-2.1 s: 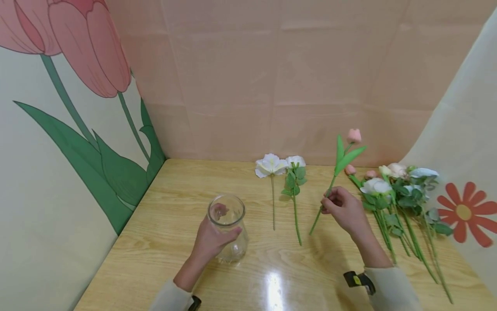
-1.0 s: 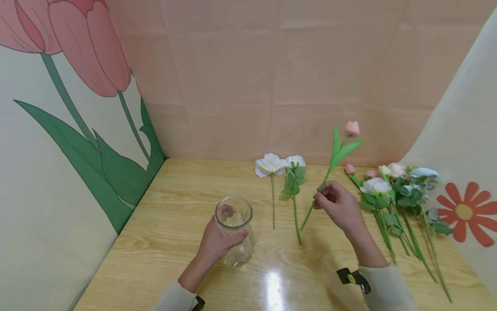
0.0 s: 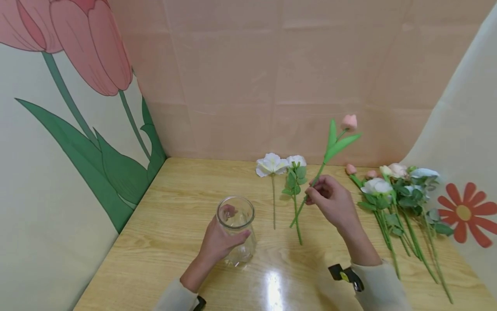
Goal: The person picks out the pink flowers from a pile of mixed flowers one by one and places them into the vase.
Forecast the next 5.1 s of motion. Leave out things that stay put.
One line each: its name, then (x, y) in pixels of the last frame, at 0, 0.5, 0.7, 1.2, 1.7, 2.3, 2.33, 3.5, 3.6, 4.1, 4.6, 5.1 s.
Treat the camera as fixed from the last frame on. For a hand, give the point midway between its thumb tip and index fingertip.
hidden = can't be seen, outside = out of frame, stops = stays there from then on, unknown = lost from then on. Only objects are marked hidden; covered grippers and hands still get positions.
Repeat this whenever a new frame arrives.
pink tulip with green leaves: (325, 161) (321, 158) (319, 156) (314, 153) (307, 149) (300, 147) (300, 147) (287, 149) (286, 150) (275, 155) (267, 161) (261, 168)
right hand: (321, 188) (315, 185) (313, 184) (307, 182) (300, 180) (291, 178) (291, 178) (281, 182) (281, 183) (273, 189) (269, 196) (265, 201)

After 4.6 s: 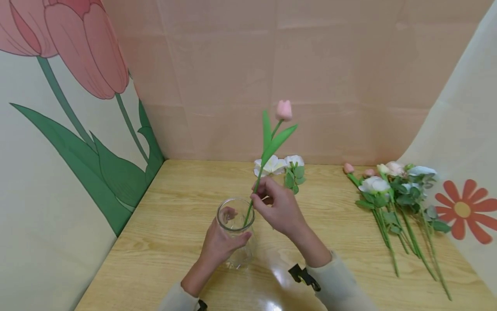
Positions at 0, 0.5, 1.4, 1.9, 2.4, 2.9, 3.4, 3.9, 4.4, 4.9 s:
pink tulip with green leaves: (263, 162) (258, 168) (249, 176) (244, 181) (240, 186) (239, 190) (235, 203) stops
right hand: (265, 196) (262, 201) (256, 208) (254, 212) (252, 216) (251, 219) (247, 218) (247, 219) (247, 220) (251, 216)

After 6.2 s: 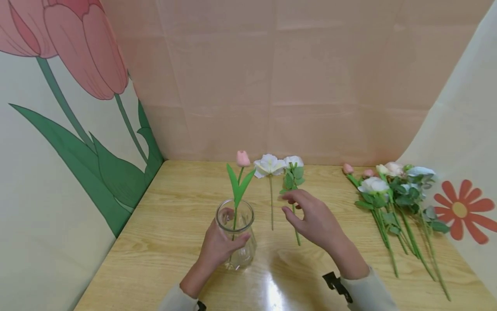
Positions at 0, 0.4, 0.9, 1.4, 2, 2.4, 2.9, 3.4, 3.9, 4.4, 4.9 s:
right hand: (295, 204) (308, 204) (320, 205) (329, 203) (342, 206) (352, 207) (361, 210) (368, 211) (378, 214) (386, 217) (391, 220)

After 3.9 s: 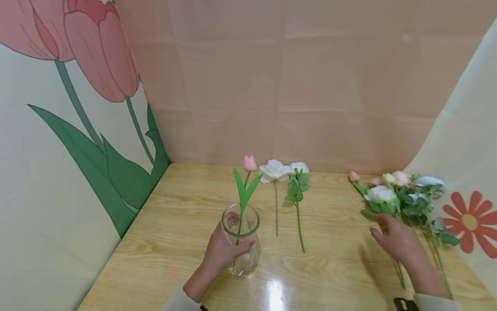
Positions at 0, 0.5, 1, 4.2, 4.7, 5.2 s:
right hand: (384, 222) (393, 226) (398, 229) (409, 245) unknown

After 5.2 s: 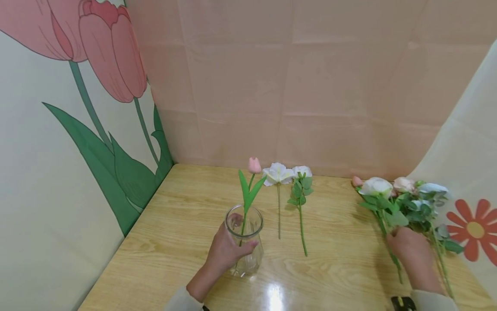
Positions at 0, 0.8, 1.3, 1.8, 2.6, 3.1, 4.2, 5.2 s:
white rose with leafy stem: (384, 217) (371, 214) (367, 212) (361, 211) (351, 209) (348, 208) (334, 205) (319, 200)
right hand: (406, 242) (390, 236) (386, 234) (380, 231) (370, 229) (366, 227) (350, 222) (333, 214)

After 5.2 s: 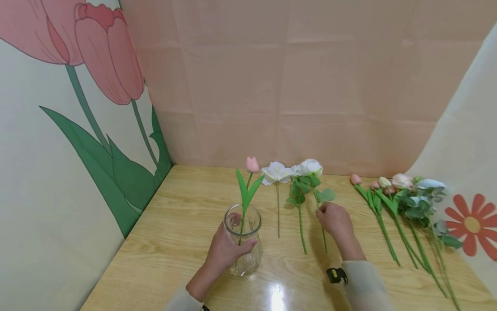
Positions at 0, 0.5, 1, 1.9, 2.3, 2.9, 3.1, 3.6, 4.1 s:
white rose with leafy stem: (318, 199) (310, 198) (303, 196) (296, 197) (295, 199) (293, 200) stops
right hand: (332, 212) (325, 211) (318, 210) (311, 211) (310, 212) (308, 214) stops

